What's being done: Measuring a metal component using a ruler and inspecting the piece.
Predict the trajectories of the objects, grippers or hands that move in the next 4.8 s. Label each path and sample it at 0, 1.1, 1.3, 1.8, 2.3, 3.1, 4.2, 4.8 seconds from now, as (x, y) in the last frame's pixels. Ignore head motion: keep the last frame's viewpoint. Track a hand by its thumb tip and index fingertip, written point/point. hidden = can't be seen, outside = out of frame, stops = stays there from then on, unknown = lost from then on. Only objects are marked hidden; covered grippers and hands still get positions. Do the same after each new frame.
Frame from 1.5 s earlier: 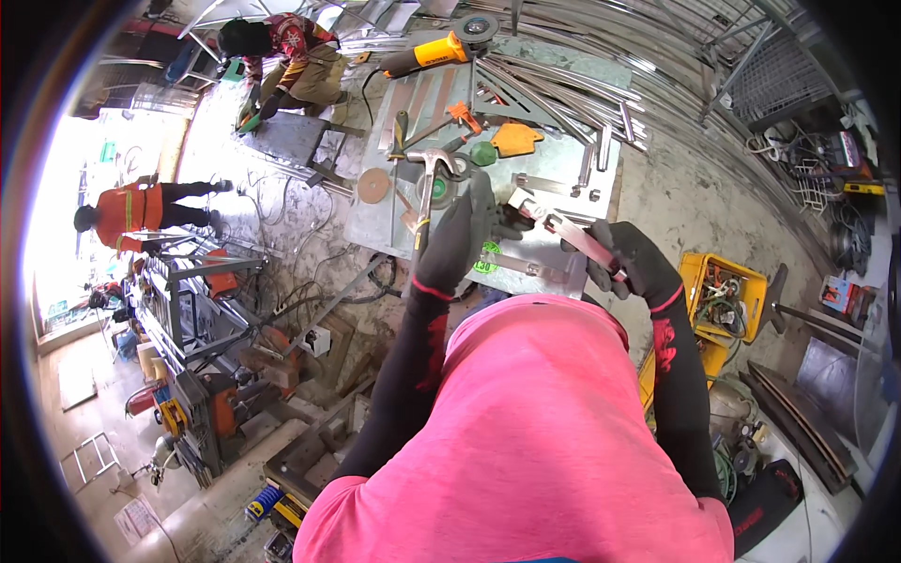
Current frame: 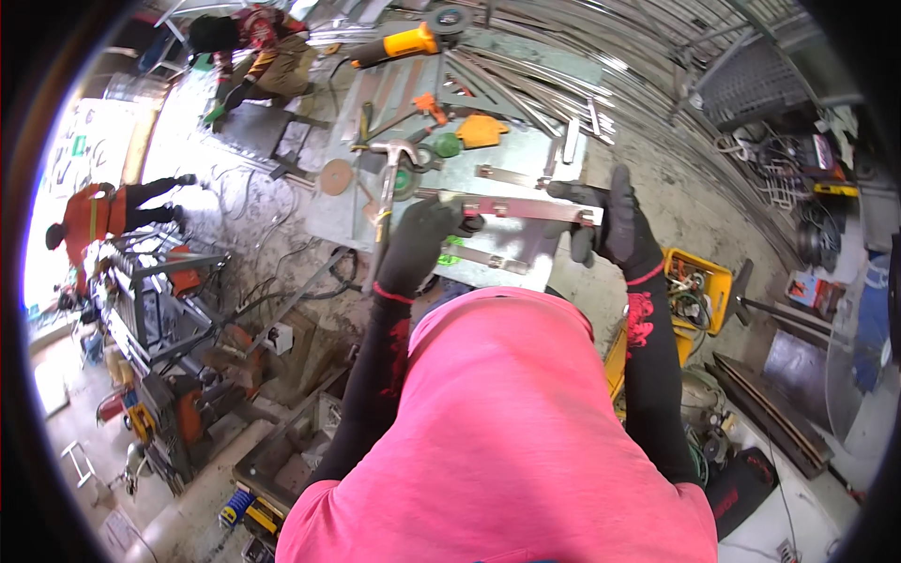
flat steel bar with end brackets: (532, 211) (536, 215) (536, 219) (532, 236) (511, 258) (471, 224) (439, 222) (436, 224)
left hand: (456, 219)/(455, 201) (481, 231)/(489, 221) (484, 223)/(493, 232) (485, 248)/(494, 251) (471, 288)/(470, 252) (426, 262)/(428, 254) (394, 251)/(412, 249) (394, 247)/(410, 245)
right hand: (627, 168)/(551, 196) (588, 188)/(571, 195) (604, 208)/(585, 202) (569, 218)/(554, 215) (549, 242)/(539, 240) (531, 226)/(532, 210) (492, 225)/(512, 189) (482, 232)/(505, 190)

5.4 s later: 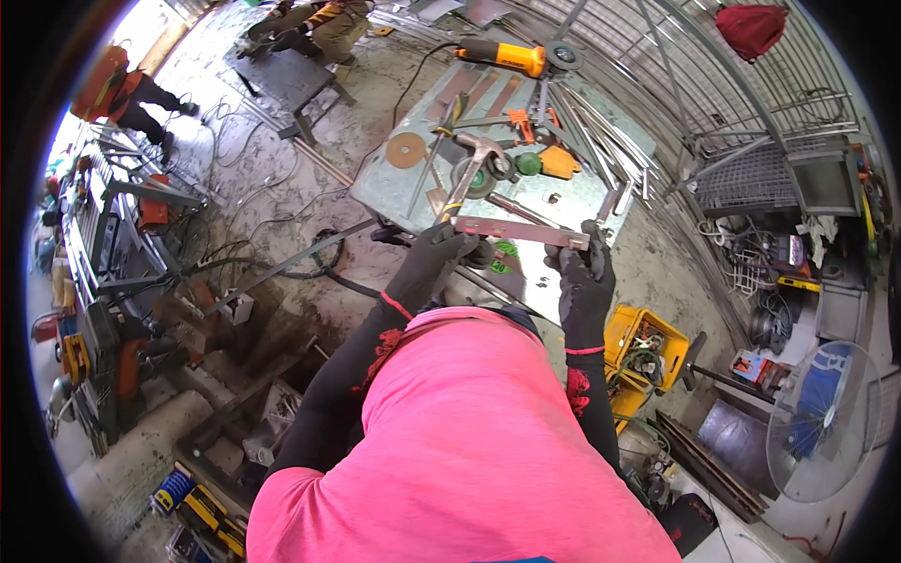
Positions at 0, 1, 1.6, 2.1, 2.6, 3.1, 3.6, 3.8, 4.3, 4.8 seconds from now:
right hand: (569, 251)/(584, 224) (573, 252)/(585, 228) (569, 252)/(580, 231) (563, 255)/(575, 232) (571, 265)/(581, 240) (569, 262)/(575, 239) (563, 264)/(572, 238) stops

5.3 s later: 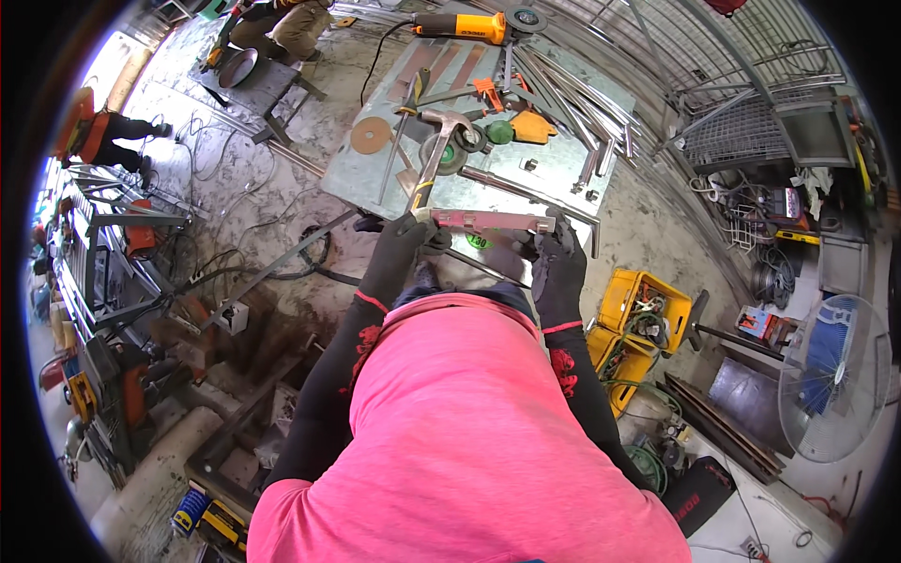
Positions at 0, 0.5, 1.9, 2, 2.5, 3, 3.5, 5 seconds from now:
flat steel bar with end brackets: (493, 221) (492, 221) (491, 219) (491, 219) (496, 222) (516, 236) (551, 237) (565, 232)
left hand: (425, 226)/(438, 219) (430, 226)/(443, 222) (429, 225)/(442, 225) (426, 225)/(440, 225) (437, 239)/(439, 246) (457, 248)/(467, 256) (435, 233)/(451, 234) (410, 236)/(396, 207)
right hand: (544, 236)/(551, 211) (546, 233)/(552, 210) (544, 238)/(552, 206) (544, 239)/(551, 207) (539, 237)/(548, 206) (551, 235)/(539, 220) (584, 241)/(565, 233) (594, 244)/(586, 240)

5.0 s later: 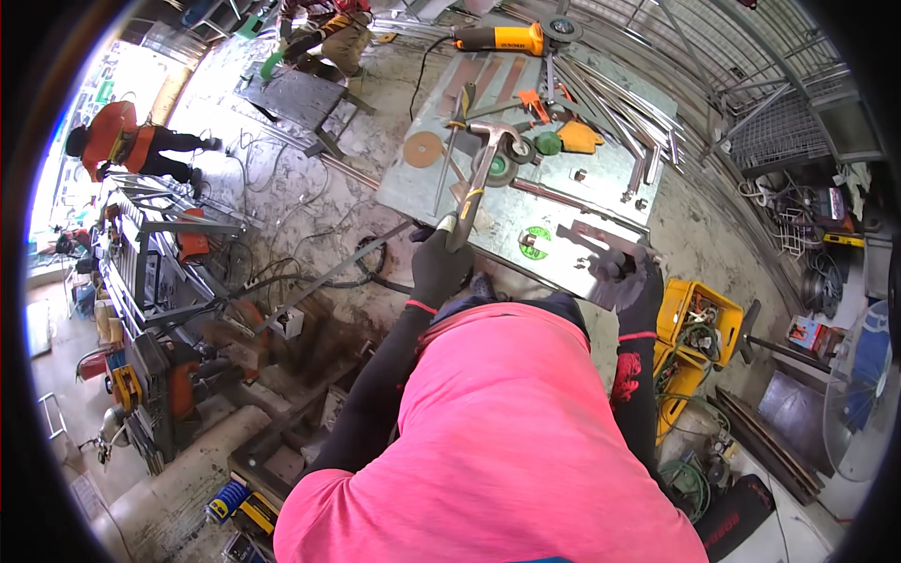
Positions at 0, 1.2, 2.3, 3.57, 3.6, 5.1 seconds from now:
flat steel bar with end brackets: (617, 242) (583, 225) (557, 200) (640, 213) (638, 206) (625, 122)
claw hammer with black and yellow handle: (476, 187) (520, 179) stops
thin metal file with yellow and black handle: (452, 144) (452, 144) (452, 144) (457, 137) (449, 131) (493, 204)
left hand: (466, 247)/(452, 219) (541, 271)/(541, 260) (536, 260)/(544, 263) (481, 132)/(466, 126) (471, 107)/(447, 104) (421, 242)/(440, 218)
right hand: (645, 253)/(637, 249) (602, 193)/(586, 192) (559, 184)/(553, 178) (647, 220)/(622, 197) (651, 218)/(625, 195) (657, 123)/(600, 115)

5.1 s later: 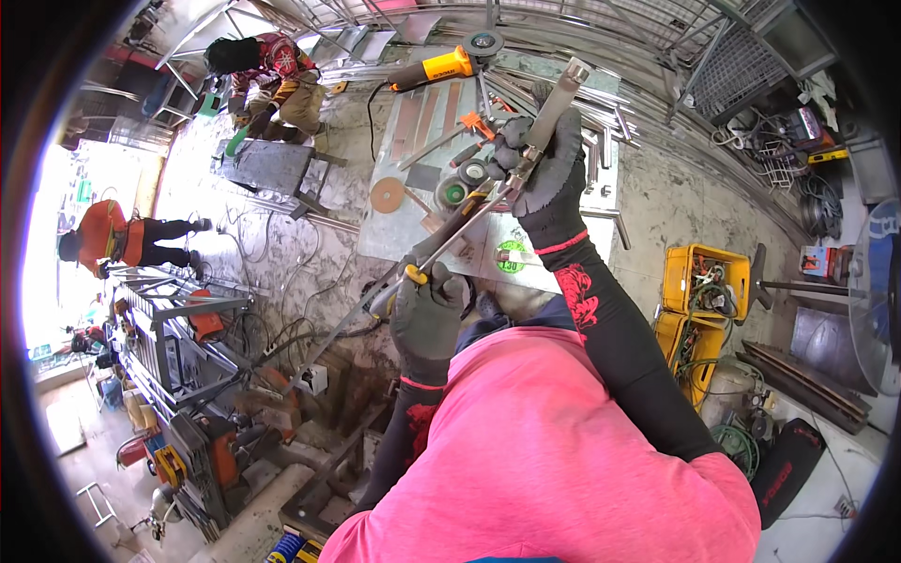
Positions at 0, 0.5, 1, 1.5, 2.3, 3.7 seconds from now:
thin metal file with yellow and black handle: (456, 234) (450, 239) (449, 241) (450, 241) (429, 243) (436, 236)
left hand: (399, 285)/(410, 260) (374, 279)/(395, 255) (377, 277)/(396, 256) (379, 277)/(398, 255) (346, 298)/(365, 289) (354, 298)/(371, 272)
right hand: (578, 112)/(521, 125) (571, 116)/(519, 140) (571, 111)/(519, 145) (568, 112)/(519, 131) (578, 101)/(536, 114) (577, 104)/(531, 97)

